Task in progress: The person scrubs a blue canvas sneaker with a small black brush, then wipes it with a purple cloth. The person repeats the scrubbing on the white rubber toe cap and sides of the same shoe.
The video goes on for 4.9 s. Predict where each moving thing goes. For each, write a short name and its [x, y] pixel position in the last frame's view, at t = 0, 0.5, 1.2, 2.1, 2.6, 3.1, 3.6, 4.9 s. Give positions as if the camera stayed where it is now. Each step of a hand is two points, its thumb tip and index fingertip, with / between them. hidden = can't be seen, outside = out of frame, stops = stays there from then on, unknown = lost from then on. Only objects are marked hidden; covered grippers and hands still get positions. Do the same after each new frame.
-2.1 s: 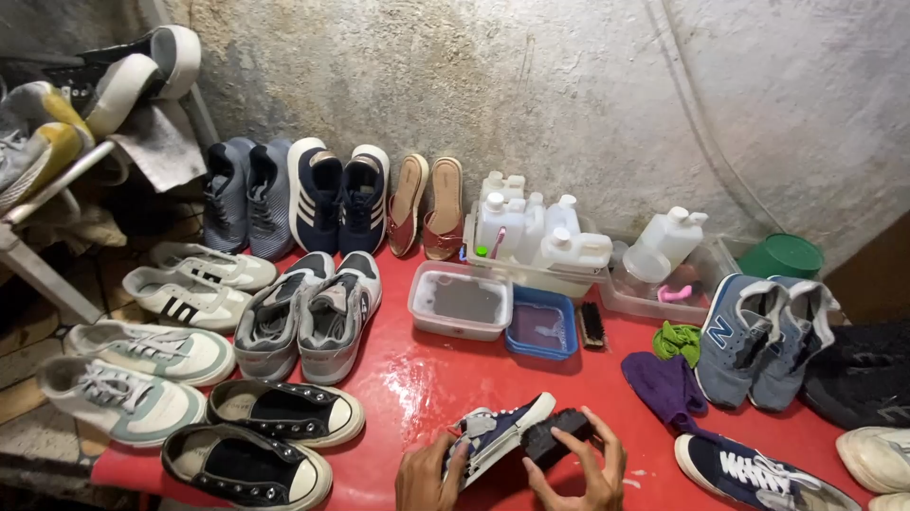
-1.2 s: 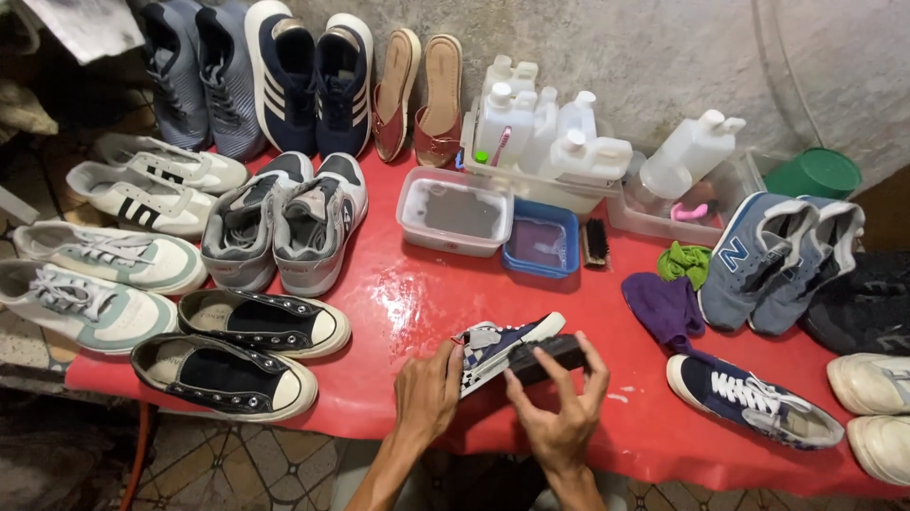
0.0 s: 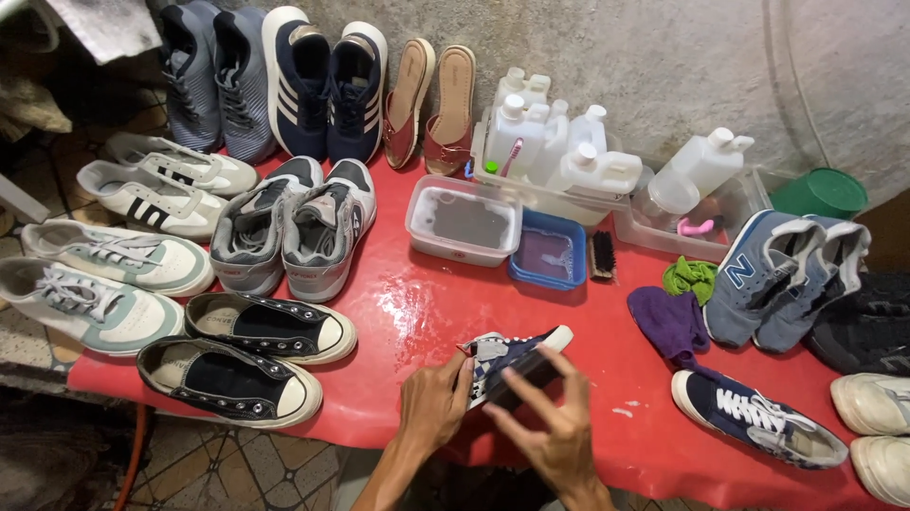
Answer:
black scrubbing brush: [522, 379] [519, 381] [561, 367] [561, 375] [565, 374] [539, 385] [521, 391] [555, 383]
right hand: [491, 407]/[508, 371] [488, 411]/[504, 374] [528, 379]/[544, 359] [521, 385]/[528, 368] [524, 385]/[535, 365] [498, 404]/[508, 382] [485, 421]/[491, 400] [514, 398]/[522, 380]

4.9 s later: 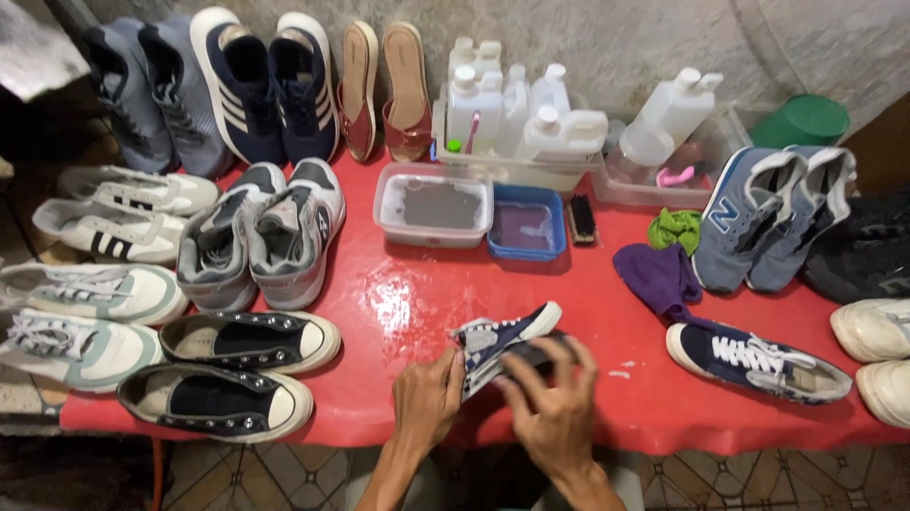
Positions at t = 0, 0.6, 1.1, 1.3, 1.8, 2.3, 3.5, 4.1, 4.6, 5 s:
black scrubbing brush: [537, 356] [520, 367] [548, 347] [549, 348] [518, 367] [505, 378] [538, 363] [558, 355] [545, 345] [520, 355]
right hand: [498, 377]/[504, 359] [483, 395]/[486, 374] [508, 369]/[514, 349] [511, 370]/[518, 349] [489, 398]/[493, 374] [472, 410]/[475, 387] [501, 379]/[510, 360] [531, 370]/[540, 349] [509, 367]/[517, 345] [480, 383]/[485, 364]

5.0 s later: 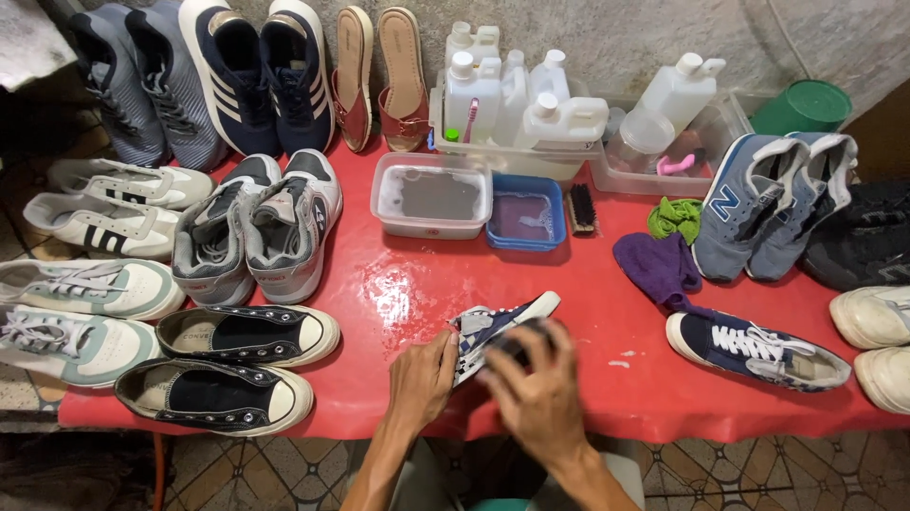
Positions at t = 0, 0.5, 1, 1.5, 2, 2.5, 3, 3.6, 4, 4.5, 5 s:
black scrubbing brush: [520, 343] [539, 337] [546, 331] [525, 345] [509, 358] [534, 346] [555, 340] [551, 347] [515, 361] [527, 356] [539, 340]
right hand: [481, 372]/[485, 353] [498, 355]/[504, 338] [512, 350]/[515, 329] [487, 373]/[491, 354] [477, 391]/[478, 369] [497, 367]/[503, 349] [516, 356]/[521, 337] [511, 362]/[516, 343] [482, 391]/[484, 369] [491, 381]/[494, 359] [506, 362]/[515, 338]

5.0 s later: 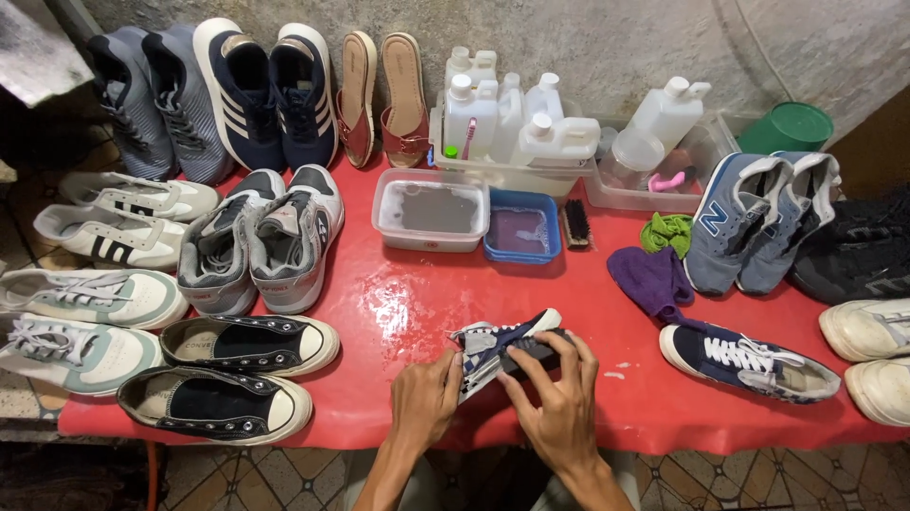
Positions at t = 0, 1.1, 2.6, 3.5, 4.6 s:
black scrubbing brush: [535, 352] [531, 362] [499, 381] [520, 375] [509, 379]
right hand: [503, 373]/[511, 349] [493, 382]/[499, 362] [471, 410]/[472, 387] [490, 396]/[494, 373] [482, 415]/[481, 394]

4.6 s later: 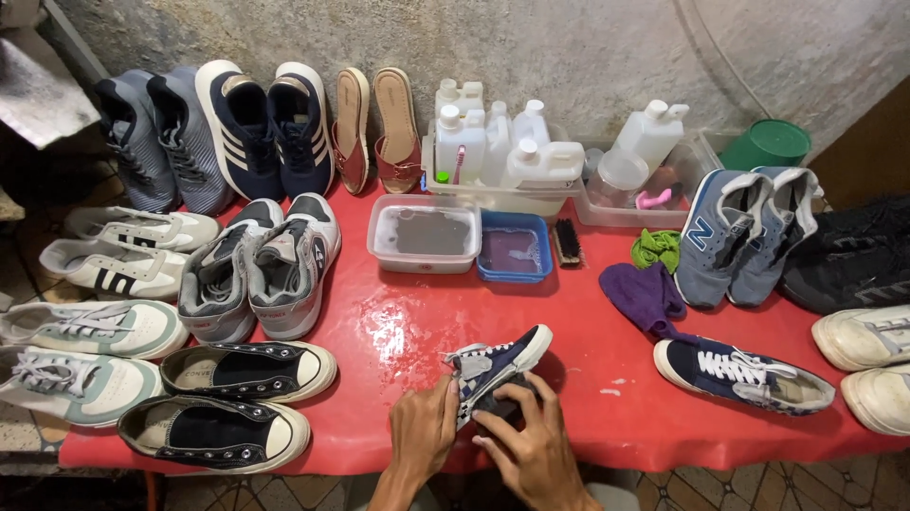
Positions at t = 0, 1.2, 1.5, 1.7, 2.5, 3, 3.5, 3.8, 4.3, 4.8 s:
black scrubbing brush: [503, 399] [512, 395] [510, 392] [527, 380] [531, 384] [523, 391] [503, 396] [502, 396] [495, 396] [529, 377]
right hand: [478, 435]/[476, 415] [483, 427]/[482, 403] [481, 423]/[480, 400] [490, 405]/[494, 384] [500, 403]/[504, 381] [494, 413]/[498, 391] [477, 432]/[477, 409] [478, 427]/[477, 405] [470, 426]/[471, 408] [494, 394]/[498, 378]

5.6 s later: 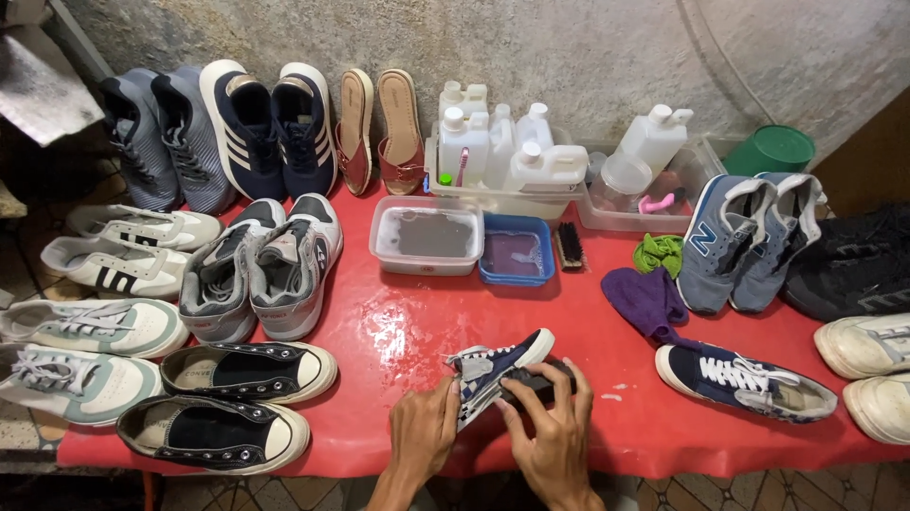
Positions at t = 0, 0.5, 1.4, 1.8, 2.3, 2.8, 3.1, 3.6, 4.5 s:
black scrubbing brush: [536, 383] [526, 387] [570, 401] stops
purple cloth: [643, 301] [643, 301] [643, 301] [639, 289] [634, 315] [539, 354] [500, 393] [539, 371] [478, 431]
left hand: [455, 388]/[456, 386] [454, 388]/[456, 388] [448, 383]/[454, 386] [444, 382]/[455, 389] [443, 379]/[446, 394] [440, 376]/[449, 396] [442, 374]/[451, 384] stops
right hand: [501, 401]/[505, 382] [492, 409]/[492, 389] [598, 356]/[620, 332] [620, 303]/[681, 284] [629, 333]/[641, 320] [542, 378]/[530, 332] [513, 419]/[474, 379] [550, 390]/[536, 350] [500, 466]/[459, 429]

